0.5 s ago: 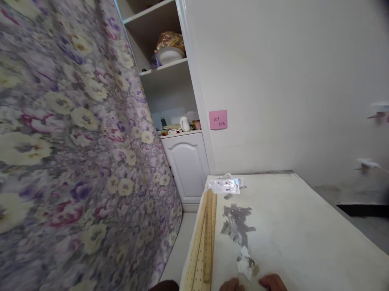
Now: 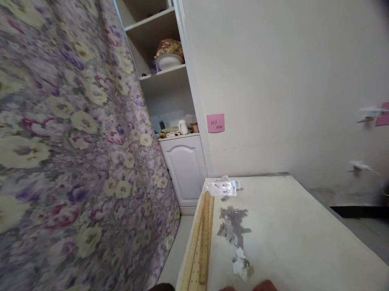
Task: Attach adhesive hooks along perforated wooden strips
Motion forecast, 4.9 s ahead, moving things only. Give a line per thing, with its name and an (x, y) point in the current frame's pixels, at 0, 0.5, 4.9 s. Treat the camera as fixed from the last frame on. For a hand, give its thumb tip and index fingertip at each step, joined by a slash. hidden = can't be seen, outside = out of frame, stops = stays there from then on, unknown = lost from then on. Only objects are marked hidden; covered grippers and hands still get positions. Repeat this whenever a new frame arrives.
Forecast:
perforated wooden strip: (205, 237) (205, 237) (289, 289)

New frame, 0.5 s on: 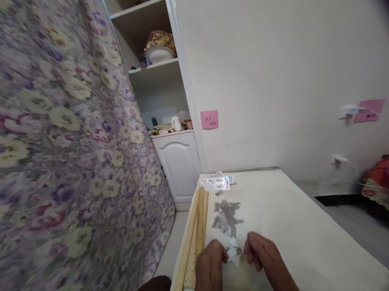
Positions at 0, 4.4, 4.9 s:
perforated wooden strip: (201, 226) (274, 272) (278, 269)
left hand: (218, 248)/(227, 267) (220, 257)/(222, 255) (223, 262)/(222, 254)

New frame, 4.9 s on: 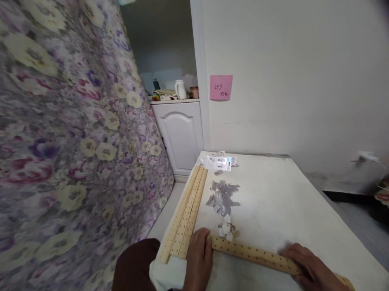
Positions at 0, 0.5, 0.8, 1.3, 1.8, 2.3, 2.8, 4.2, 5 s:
white adhesive hook: hidden hidden hidden (241, 229) (249, 224) (240, 240) (237, 256) (225, 268) (209, 243)
left hand: (210, 241)/(211, 233) (210, 241)/(211, 234) (210, 241)/(211, 234) (209, 241)/(210, 234) (207, 240)/(208, 232) (239, 257)/(239, 254) (233, 253)/(231, 266) (222, 260)/(217, 270) (208, 260)/(207, 250)
right hand: (300, 278)/(282, 257) (239, 233)/(237, 227) (241, 220)/(239, 223) (241, 234)/(242, 227) (248, 223)/(247, 219) (245, 242)/(239, 233) (238, 260)/(232, 250) (226, 273)/(226, 266) (214, 236)/(207, 238)

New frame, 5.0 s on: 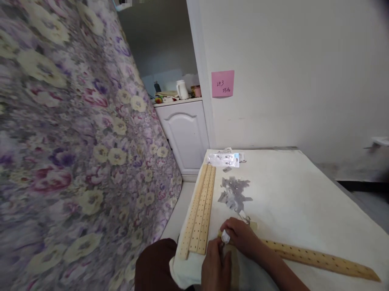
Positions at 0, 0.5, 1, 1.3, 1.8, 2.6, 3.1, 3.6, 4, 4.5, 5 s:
white adhesive hook: (226, 237) (224, 236) (224, 237) (224, 237) (223, 235) (224, 234) (223, 234) (223, 236) (224, 234) (219, 225) (219, 225)
left hand: (227, 252)/(225, 244) (224, 245)/(226, 251) (225, 246)/(228, 251) (225, 247)/(228, 251) (225, 244)/(227, 251) (224, 245)/(226, 252) (223, 247)/(225, 253) (222, 249)/(224, 250) (224, 248)/(222, 249) (223, 247)/(221, 246) (223, 247)/(221, 243)
right hand: (229, 230)/(223, 232) (227, 228)/(221, 231) (226, 229)/(220, 231) (225, 229)/(220, 231) (226, 230)/(222, 231) (227, 233)/(224, 230) (227, 234)/(224, 230) (229, 229)/(225, 225) (272, 254)/(267, 241) (271, 253)/(265, 243) (262, 226)/(258, 223)

